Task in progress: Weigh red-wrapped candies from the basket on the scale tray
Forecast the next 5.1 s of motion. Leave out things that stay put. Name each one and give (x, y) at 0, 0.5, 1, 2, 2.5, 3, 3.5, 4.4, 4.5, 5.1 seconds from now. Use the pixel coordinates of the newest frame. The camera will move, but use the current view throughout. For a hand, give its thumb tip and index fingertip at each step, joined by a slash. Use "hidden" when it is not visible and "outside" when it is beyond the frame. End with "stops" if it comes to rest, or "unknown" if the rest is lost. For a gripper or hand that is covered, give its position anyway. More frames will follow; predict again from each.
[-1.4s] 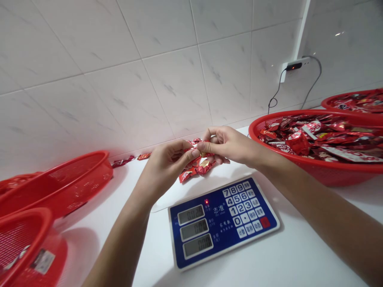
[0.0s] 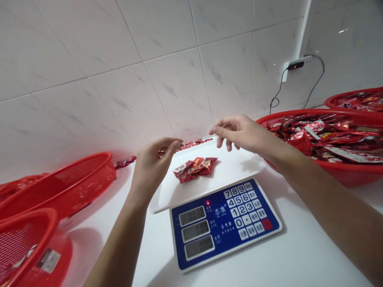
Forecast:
dark red candy with white print: hidden hidden hidden (199, 157) (198, 148) (200, 137) (199, 150) (190, 142) (195, 148) (200, 158)
small red candy with pale edges: hidden hidden hidden (205, 178) (233, 163) stops
left hand: (183, 143)/(184, 144) (166, 134)/(172, 137) (170, 137)/(174, 140) (193, 152)/(194, 157) (195, 156)/(194, 162) (202, 148)/(202, 148) (196, 153)/(196, 152) (188, 148)/(187, 153) (192, 152)/(190, 158) (182, 152)/(179, 157)
right hand: (209, 130)/(211, 137) (269, 140)/(263, 139) (285, 147)/(273, 147) (192, 179)/(196, 173) (204, 148)/(204, 151) (200, 136)/(201, 138) (203, 143)/(198, 146) (229, 150)/(227, 150) (238, 158)/(237, 159) (229, 150)/(226, 142)

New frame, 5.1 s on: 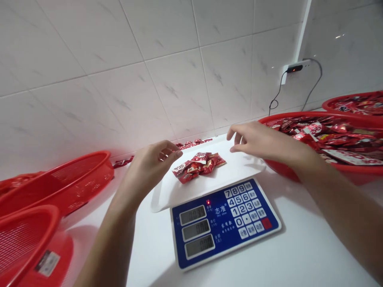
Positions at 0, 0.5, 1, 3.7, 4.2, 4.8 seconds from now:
small pile of red candies: (195, 169) (195, 169) (205, 164) hidden hidden hidden
large red snack packet: hidden hidden hidden hidden (288, 129) (293, 111)
maroon candy with gold ends: hidden hidden hidden hidden (305, 108) (323, 84)
dark red patterned candy bar: hidden hidden hidden hidden (305, 116) (318, 94)
left hand: (184, 152)/(180, 156) (186, 152)/(183, 156) (214, 166)/(206, 141) unknown
right hand: (230, 150)/(227, 143) (233, 148)/(233, 140) (242, 141)/(241, 133) (274, 153)/(264, 152) (291, 131)/(288, 129) (291, 105)/(294, 99)

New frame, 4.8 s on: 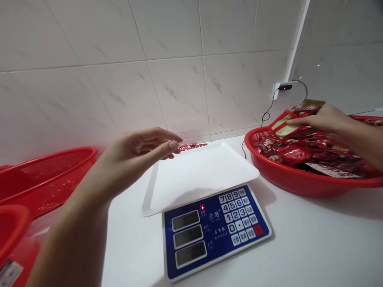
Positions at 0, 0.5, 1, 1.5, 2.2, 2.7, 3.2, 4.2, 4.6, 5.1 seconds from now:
large red snack packet: (285, 124) (190, 150) (196, 153) (197, 175) stops
small red and black candy: hidden hidden hidden (217, 147) (198, 150) (195, 158) (200, 159) (194, 157) (176, 158) hidden
maroon candy with gold ends: (311, 104) (221, 137) (225, 138) (233, 133) (226, 135) (215, 141) (219, 139) (221, 139) (205, 145) (194, 158)
dark red patterned candy bar: (306, 112) (218, 144) (224, 145) (231, 140) (220, 144) (215, 149) (217, 147) (217, 146) (211, 153) (214, 151)
left hand: (181, 144)/(182, 145) (197, 155)/(192, 152) (190, 153)/(190, 149) (175, 162)/(179, 161) (211, 163)/(202, 147) (202, 150)/(195, 156) (204, 163)/(194, 160) (203, 161)/(195, 168) (178, 158)/(173, 166) (199, 161)/(195, 160)
right hand: (284, 119)/(286, 115) (197, 152)/(200, 147) (206, 158)/(211, 152) (216, 151)/(210, 144) (197, 150)/(192, 145) (200, 155)/(200, 155) (201, 153)/(207, 155) (201, 152)/(210, 155) (198, 161)/(207, 165) (200, 159)/(209, 163)

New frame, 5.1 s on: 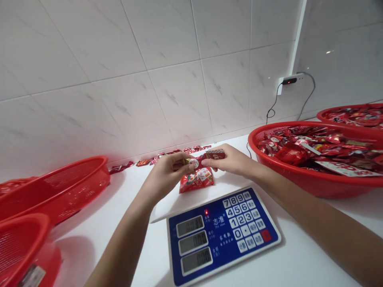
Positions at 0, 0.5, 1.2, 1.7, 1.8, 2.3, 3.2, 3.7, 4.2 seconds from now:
maroon candy with gold ends: (194, 163) (196, 160) (195, 154) (199, 155) (200, 158) (192, 161) (191, 153) hidden hidden
dark red patterned candy bar: (215, 155) (215, 152) (216, 151) (221, 148) (221, 150) (215, 154) (215, 149) (211, 159) (198, 158)
left hand: (199, 166)/(196, 164) (197, 163)/(195, 165) (202, 157)/(193, 163) (193, 147)/(199, 161) (193, 148)/(201, 170) (201, 159)/(202, 186) (193, 156)/(184, 169) (196, 161)/(194, 158) (201, 160)/(193, 164)
right hand: (201, 164)/(210, 167) (200, 162)/(211, 165) (195, 160)/(202, 169) (196, 158)/(204, 160) (197, 162)/(204, 162) (192, 167)/(192, 163) (199, 153)/(210, 159) (200, 175)/(206, 177) (197, 164)/(196, 166)

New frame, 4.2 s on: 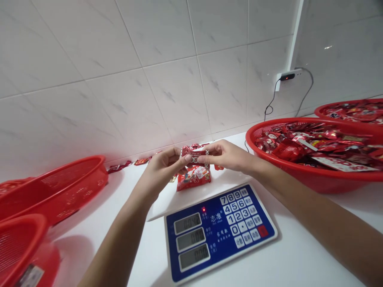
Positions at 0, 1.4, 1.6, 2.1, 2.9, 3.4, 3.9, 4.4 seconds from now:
dark red patterned candy bar: (194, 155) (194, 157) (182, 154) (182, 169) stops
small orange-red candy: (219, 167) (219, 167) (218, 159) (198, 160) (195, 159) (198, 151) (194, 158) (178, 152)
left hand: (197, 158)/(189, 162) (195, 159)/(190, 166) (181, 153)/(179, 158) (186, 157)/(186, 155) (195, 160)/(195, 161) (196, 157)/(196, 151) (197, 158)/(186, 172) (177, 155)/(174, 158)
right hand: (194, 162)/(193, 164) (193, 164)/(202, 156) (198, 141)/(202, 149) (194, 165)/(196, 142) (192, 161)/(199, 163) (195, 150)/(199, 163) (193, 161)/(198, 166) (252, 133)/(249, 133)

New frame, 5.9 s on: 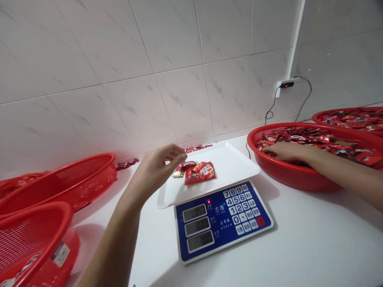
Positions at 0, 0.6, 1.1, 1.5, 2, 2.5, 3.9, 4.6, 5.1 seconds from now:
large red snack packet: (200, 173) (200, 173) (200, 173) (200, 173) (200, 173) (200, 173) (206, 169) stops
red and white candy: hidden (203, 161) (201, 147) (204, 160) (204, 156) (198, 162) hidden hidden hidden
left hand: (189, 155)/(187, 159) (202, 159)/(198, 172) (192, 150)/(192, 156) (197, 166)/(196, 155) (200, 157)/(198, 164) (183, 146)/(182, 146) (217, 175)/(207, 154) (222, 178)/(213, 157) (224, 173)/(215, 162)

